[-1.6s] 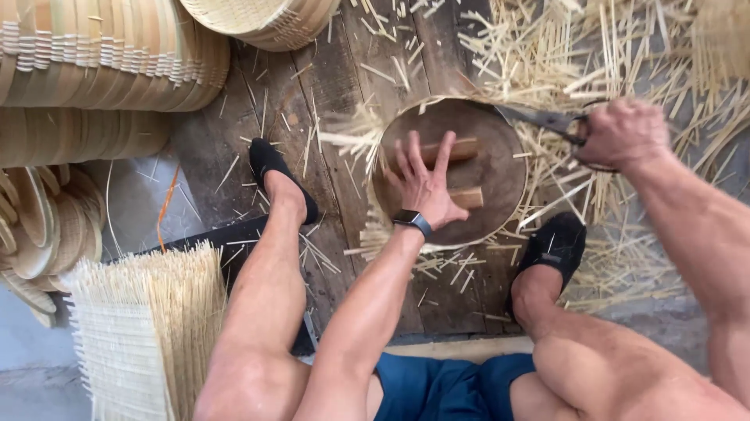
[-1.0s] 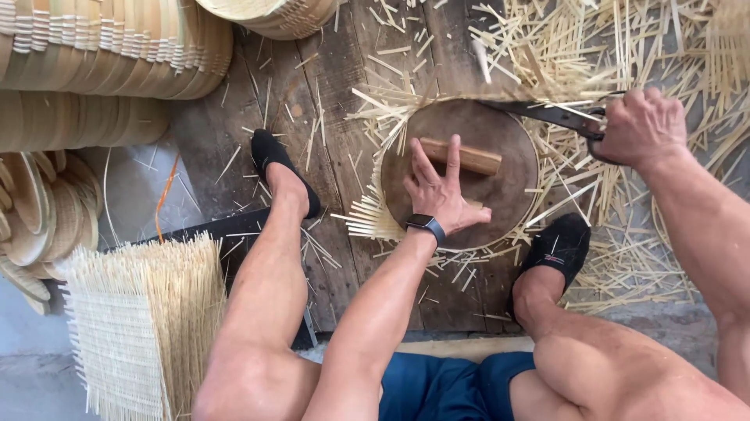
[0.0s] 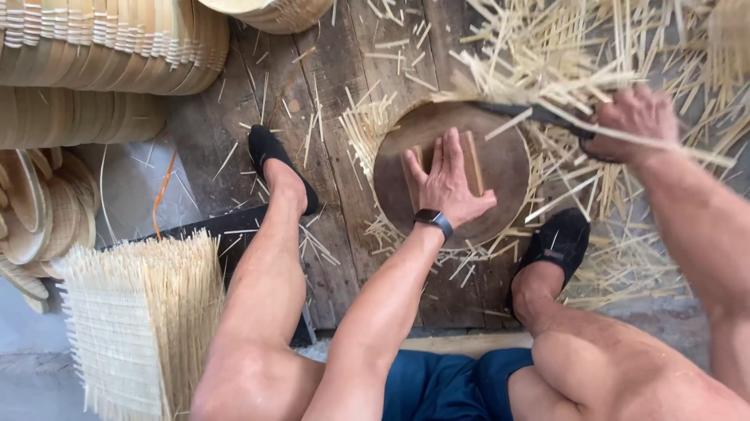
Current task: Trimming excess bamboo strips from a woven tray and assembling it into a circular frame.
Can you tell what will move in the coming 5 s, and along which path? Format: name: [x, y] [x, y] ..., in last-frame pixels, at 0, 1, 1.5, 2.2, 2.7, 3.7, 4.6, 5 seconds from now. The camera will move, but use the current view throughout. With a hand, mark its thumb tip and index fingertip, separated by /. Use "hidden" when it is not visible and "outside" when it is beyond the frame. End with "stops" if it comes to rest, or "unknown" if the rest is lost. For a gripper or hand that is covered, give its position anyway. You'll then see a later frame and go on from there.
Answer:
large black scissors: [560, 119] [559, 118] [552, 111] [538, 100] [581, 90] [561, 86] [604, 150] [535, 92]
round wooden mold with two handles: [451, 174] [449, 172] [449, 164] [449, 171] [444, 175] [440, 177] [464, 159] [464, 159]
round woven bamboo tray: [451, 174] [449, 172] [449, 164] [449, 171] [444, 175] [440, 177] [464, 159] [464, 159]
left hand: [490, 199]/[448, 131] [465, 201]/[472, 146] [462, 215]/[486, 169] [458, 213]/[482, 192] [447, 218]/[469, 211] [425, 228]/[438, 224] unknown
right hand: [589, 135]/[617, 124] [586, 142]/[616, 124] [571, 133]/[607, 113] [563, 123]/[602, 85] [615, 118]/[643, 105] [579, 105]/[610, 109] [593, 180]/[634, 182] [576, 93]/[597, 85]

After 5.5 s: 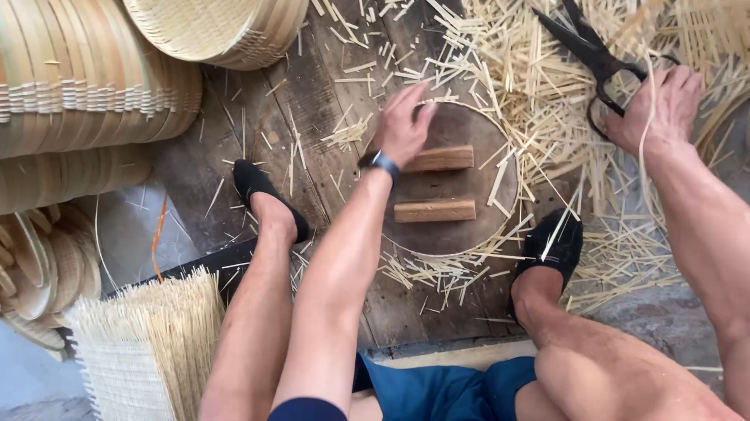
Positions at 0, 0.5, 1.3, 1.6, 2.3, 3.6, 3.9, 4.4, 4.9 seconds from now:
round wooden mold with two handles: [439, 178] [439, 178] [449, 190] [454, 191] [448, 176] [498, 131] [505, 110] [525, 190] [476, 175]
round woven bamboo tray: [439, 178] [439, 178] [449, 190] [454, 191] [448, 176] [496, 90] [501, 82] [381, 98] [406, 157]
left hand: [433, 107]/[424, 90] [480, 116]/[471, 116] [384, 162]/[375, 159] [383, 192]/[379, 201] [424, 234]/[432, 228] [426, 109]/[424, 78] [441, 104]/[441, 72] [273, 65]/[298, 80] [317, 84]/[337, 97]
right hand: [603, 110]/[650, 87] [509, 165]/[517, 167] [527, 189]/[534, 185] [524, 201]/[537, 204] [517, 201]/[515, 204] [451, 145]/[460, 118] [473, 148]/[485, 119] [540, 208]/[527, 193] [541, 201]/[521, 190]

